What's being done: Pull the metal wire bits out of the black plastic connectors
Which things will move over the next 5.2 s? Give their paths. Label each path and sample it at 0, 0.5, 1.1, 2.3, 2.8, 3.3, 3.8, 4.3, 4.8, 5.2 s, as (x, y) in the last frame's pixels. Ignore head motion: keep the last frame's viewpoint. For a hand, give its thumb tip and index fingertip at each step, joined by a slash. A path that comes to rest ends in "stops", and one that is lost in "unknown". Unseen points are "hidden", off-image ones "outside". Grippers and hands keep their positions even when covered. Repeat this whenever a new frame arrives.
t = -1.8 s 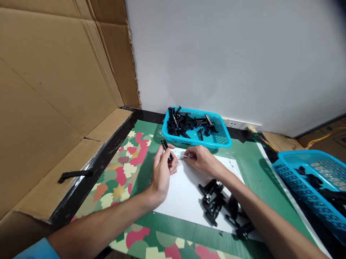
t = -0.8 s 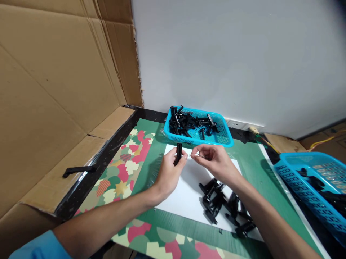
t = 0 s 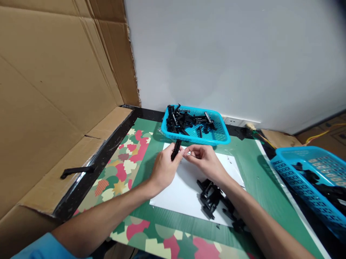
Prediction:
black plastic connector: (176, 150) (173, 146) (180, 153) (196, 170) (195, 171) (195, 171) (196, 171) (196, 171) (197, 172) (205, 176)
thin metal pick tool: hidden hidden hidden hidden hidden hidden (212, 156) (204, 160) (208, 157) (219, 155)
left hand: (185, 150)/(183, 154) (184, 145)/(181, 151) (193, 154)/(188, 159) (203, 174)/(199, 188) (201, 174)/(199, 188) (203, 174)/(192, 184) (204, 174)/(191, 184) (201, 179)/(191, 185) (202, 181)/(190, 183) (212, 187)/(191, 186)
right hand: (183, 153)/(184, 156) (184, 155)/(184, 155) (194, 152)/(195, 156) (201, 165)/(202, 167) (203, 167)/(202, 168) (208, 163)/(208, 167) (210, 153)/(208, 159) (205, 155)/(204, 162) (204, 157)/(204, 164) (219, 148)/(214, 153)

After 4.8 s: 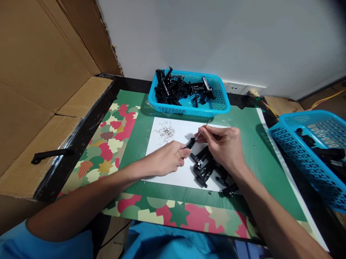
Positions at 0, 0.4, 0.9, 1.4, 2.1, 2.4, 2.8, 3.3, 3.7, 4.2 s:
black plastic connector: (189, 145) (195, 148) (201, 154) (208, 164) (209, 168) stops
black plastic connector: hidden hidden hidden (196, 98) (191, 140) (186, 138) (186, 143) (191, 147) stops
thin metal pick tool: (203, 128) (216, 125) (228, 108) hidden hidden hidden hidden hidden hidden hidden
left hand: (195, 153)/(182, 157) (205, 159)/(183, 160) (196, 161)/(193, 155) (198, 164)/(200, 157) (192, 139)/(193, 139) (187, 142)/(190, 136) (187, 149)/(187, 142) (188, 154)/(189, 150) (185, 156)/(188, 153) (184, 156)/(187, 155)
right hand: (199, 129)/(198, 137) (217, 117)/(210, 123) (232, 100)/(222, 105) (195, 106)/(200, 103) (197, 141)/(198, 141) (201, 137)/(200, 141) (199, 162)/(200, 164) (200, 133)/(196, 133) (175, 131)/(176, 132) (178, 131)/(178, 134)

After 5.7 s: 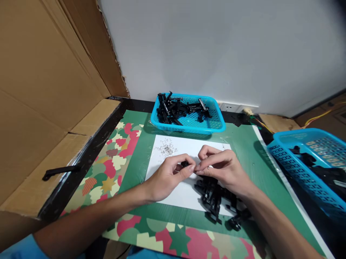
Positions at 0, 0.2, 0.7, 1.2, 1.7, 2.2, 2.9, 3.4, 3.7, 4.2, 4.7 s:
black plastic connector: (184, 165) (184, 164) (186, 160) (192, 164) stops
left hand: (197, 167)/(195, 173) (196, 165)/(193, 172) (189, 164)/(190, 164) (194, 172)/(197, 168) (194, 175)/(199, 171) stops
right hand: (197, 171)/(197, 170) (197, 172)/(196, 168) (197, 162)/(195, 165) (202, 158)/(201, 161) (202, 159)/(200, 161) (202, 161)/(200, 163) (209, 150)/(204, 151) (200, 145)/(202, 152) (200, 146)/(203, 154) stops

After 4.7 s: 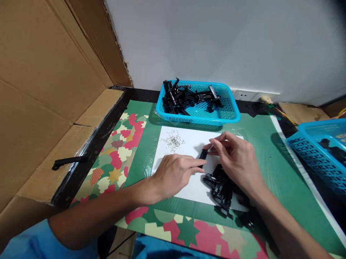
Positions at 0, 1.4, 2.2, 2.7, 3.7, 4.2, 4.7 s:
black plastic connector: (202, 158) (201, 158) (198, 143) (196, 146) (196, 146) (196, 146) (202, 150)
left hand: (201, 169)/(208, 165) (201, 169)/(207, 163) (197, 157)/(202, 155) (196, 158)/(200, 157) (195, 158)/(202, 155) (195, 157)/(202, 155) (206, 157)/(205, 156)
right hand: (210, 140)/(215, 148) (215, 147)/(211, 151) (210, 154)/(208, 155) (206, 165)/(204, 168) (209, 153)/(205, 156) (209, 152)/(208, 158) (216, 153)/(214, 155)

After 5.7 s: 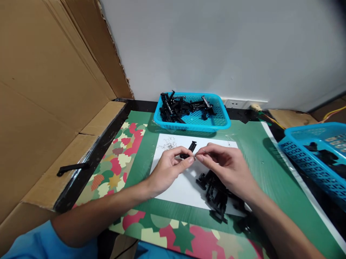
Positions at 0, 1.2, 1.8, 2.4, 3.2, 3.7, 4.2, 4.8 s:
black plastic connector: (189, 150) (196, 163) (195, 162) (196, 163) (195, 162) (196, 162) (194, 162) (196, 159)
left hand: (196, 158)/(194, 159) (197, 162)/(200, 171) (194, 162)/(199, 172) (194, 166)/(201, 177) (195, 166)/(200, 176) (191, 167)/(199, 178) (193, 165)/(199, 175) (200, 171)/(206, 173)
right hand: (198, 156)/(196, 158) (209, 159)/(205, 161) (206, 158)/(206, 166) (208, 154)/(206, 156) (206, 158)/(203, 163) (205, 159)/(205, 166) (220, 146)/(215, 152) (213, 164)/(215, 169)

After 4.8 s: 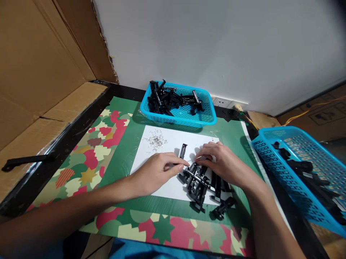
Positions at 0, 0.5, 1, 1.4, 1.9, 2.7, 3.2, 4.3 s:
black plastic connector: (182, 153) (181, 154) (182, 153) (182, 154) (182, 152) (177, 143) (177, 139) (180, 143)
left hand: (185, 165)/(190, 167) (184, 167)/(189, 170) (184, 167)/(189, 170) (184, 167)/(188, 171) (184, 165)/(188, 170) (183, 154)/(183, 158) (181, 154)/(177, 158) (181, 155)/(177, 162)
right hand: (197, 158)/(198, 163) (201, 147)/(201, 150) (197, 152)/(196, 154) (203, 148)/(202, 148) (199, 151)/(199, 153) (181, 152)/(183, 154) (182, 157)/(181, 160) (189, 150)/(185, 154)

